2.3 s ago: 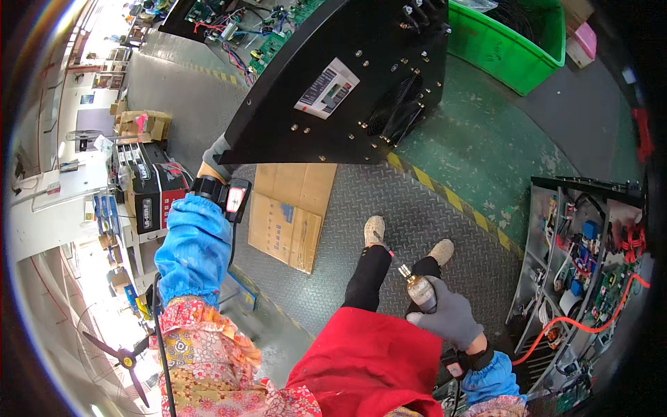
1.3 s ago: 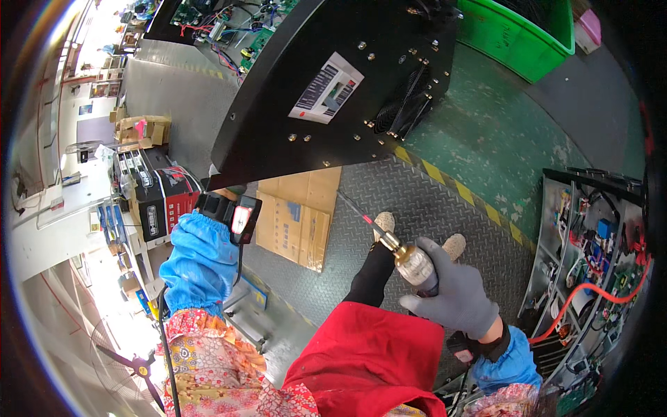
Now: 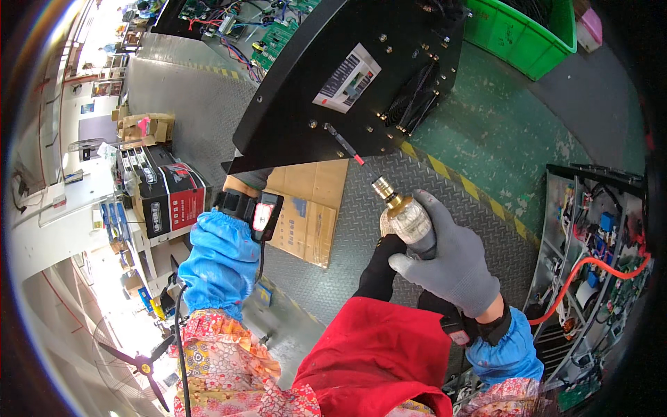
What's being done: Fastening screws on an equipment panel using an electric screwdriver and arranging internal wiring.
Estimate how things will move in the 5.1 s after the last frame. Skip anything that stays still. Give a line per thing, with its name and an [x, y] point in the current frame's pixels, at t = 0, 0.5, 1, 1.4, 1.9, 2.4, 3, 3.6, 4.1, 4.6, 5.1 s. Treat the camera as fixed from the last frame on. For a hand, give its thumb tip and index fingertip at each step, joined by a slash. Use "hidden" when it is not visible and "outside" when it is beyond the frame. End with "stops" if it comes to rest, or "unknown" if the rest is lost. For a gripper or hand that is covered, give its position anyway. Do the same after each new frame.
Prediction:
electric screwdriver: [411, 223] [403, 223] [401, 221] [401, 222] [407, 217] [408, 221] [408, 220] [403, 223] stops
right hand: [398, 262]/[419, 198] [391, 263]/[412, 198] [388, 260]/[409, 195] [396, 265]/[390, 218] [398, 263]/[398, 217] [397, 264]/[400, 214] [397, 263]/[401, 213] [392, 265]/[399, 212] [390, 268]/[394, 215] [393, 265]/[407, 205] [391, 264]/[400, 210]

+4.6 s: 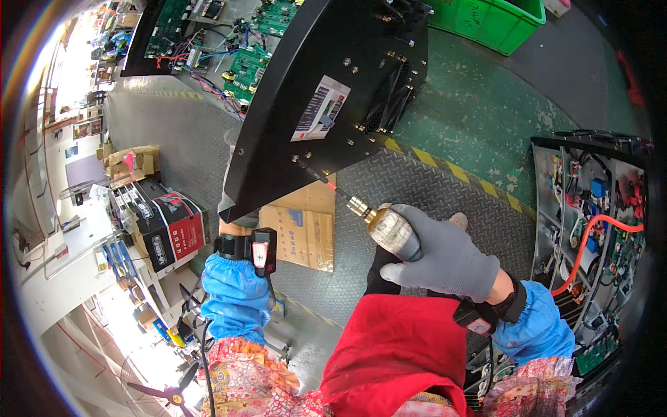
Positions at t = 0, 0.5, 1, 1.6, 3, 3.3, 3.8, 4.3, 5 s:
electric screwdriver: [393, 232] [388, 234] [371, 228] [371, 227] [374, 235] [392, 219] [414, 233] [407, 237] [398, 235]
left hand: [232, 177]/[236, 160] [235, 168]/[229, 149] [241, 160]/[228, 137] [236, 158]/[228, 139] [249, 167]/[239, 142] [271, 156]/[265, 137] [265, 133]/[288, 128] [264, 135]/[280, 129] [254, 159]/[266, 133]
right hand: [388, 272]/[394, 212] [385, 272]/[387, 220] [378, 269]/[381, 220] [378, 269]/[381, 220] [377, 270]/[385, 229] [391, 257]/[395, 210] [403, 274]/[413, 220] [396, 274]/[407, 220] [394, 272]/[402, 216]

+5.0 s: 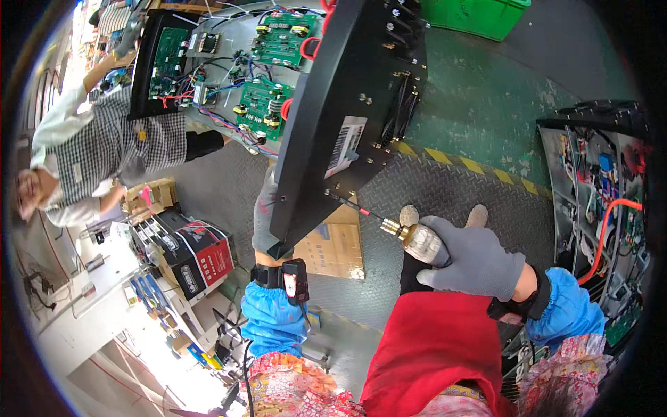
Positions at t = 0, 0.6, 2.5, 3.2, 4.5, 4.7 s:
electric screwdriver: [424, 244] [418, 245] [468, 264] [585, 264] [563, 248] [538, 251]
right hand: [425, 279]/[426, 226] [422, 278]/[423, 228] [469, 297]/[470, 258] [579, 279]/[576, 268] [565, 283]/[556, 244] [538, 281]/[532, 244]

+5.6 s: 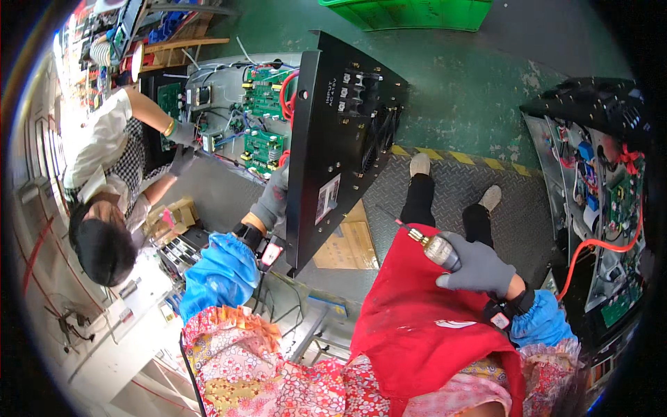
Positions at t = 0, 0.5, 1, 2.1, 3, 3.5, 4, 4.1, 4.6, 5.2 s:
electric screwdriver: [441, 251] [420, 256] [414, 259] [424, 272] [423, 268] [473, 289] [503, 329] [519, 320] [572, 292] [568, 296]
left hand: [289, 165]/[305, 169] [292, 170]/[302, 173] [283, 165]/[299, 165] [439, 300]/[450, 294] [446, 299]/[452, 294] [480, 315]/[489, 304] [523, 336]/[532, 323] [537, 326]/[545, 312] [579, 291]/[587, 277] [577, 293]/[587, 279]
right hand: [439, 283]/[443, 235] [416, 287]/[424, 242] [417, 291]/[420, 245] [429, 305]/[414, 276] [430, 299]/[416, 275] [473, 318]/[464, 301] [507, 349]/[499, 337] [524, 341]/[514, 328] [576, 320]/[565, 307] [575, 322]/[564, 310]

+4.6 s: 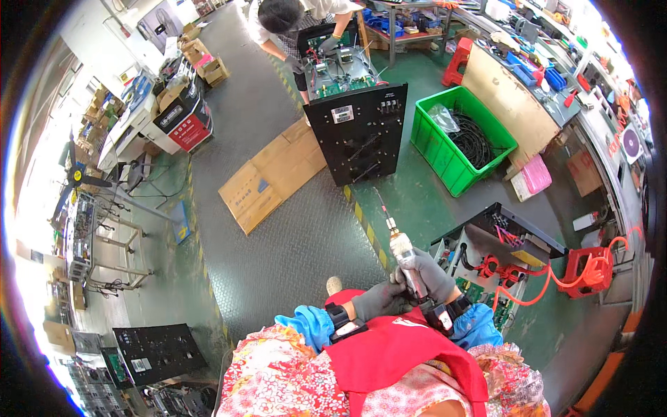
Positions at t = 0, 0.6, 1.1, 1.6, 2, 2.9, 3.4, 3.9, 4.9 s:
electric screwdriver: [404, 253] [400, 252] [400, 248] [403, 243] [405, 233] [397, 220] [388, 179] [382, 167] [372, 158]
left hand: [405, 283]/[416, 283] [403, 282]/[415, 283] [400, 281]/[415, 281] [404, 277]/[417, 276] [411, 275]/[415, 268] [404, 261]/[406, 264] [323, 95]/[325, 96] [351, 107]/[350, 113] [346, 107]/[346, 110]
right hand: [403, 259]/[395, 254] [401, 263]/[393, 255] [399, 258]/[393, 252] [404, 252]/[394, 247] [406, 244]/[396, 239] [398, 227]/[385, 221] [380, 187]/[383, 178] [374, 170]/[384, 167] [367, 162]/[378, 157]

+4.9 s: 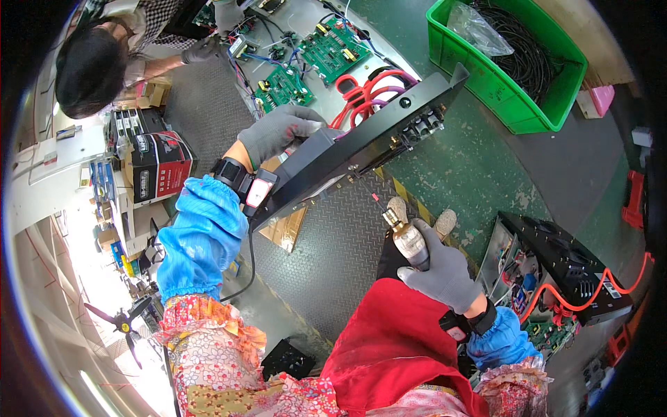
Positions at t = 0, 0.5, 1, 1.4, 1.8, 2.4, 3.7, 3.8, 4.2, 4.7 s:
electric screwdriver: [410, 243] [412, 251] [412, 263] [414, 256] [413, 254] stops
right hand: [403, 272]/[418, 224] [405, 281]/[413, 234] [411, 296]/[397, 260] [407, 287]/[412, 243] [406, 283]/[411, 236] [404, 283]/[412, 236] [401, 276]/[408, 233] stops

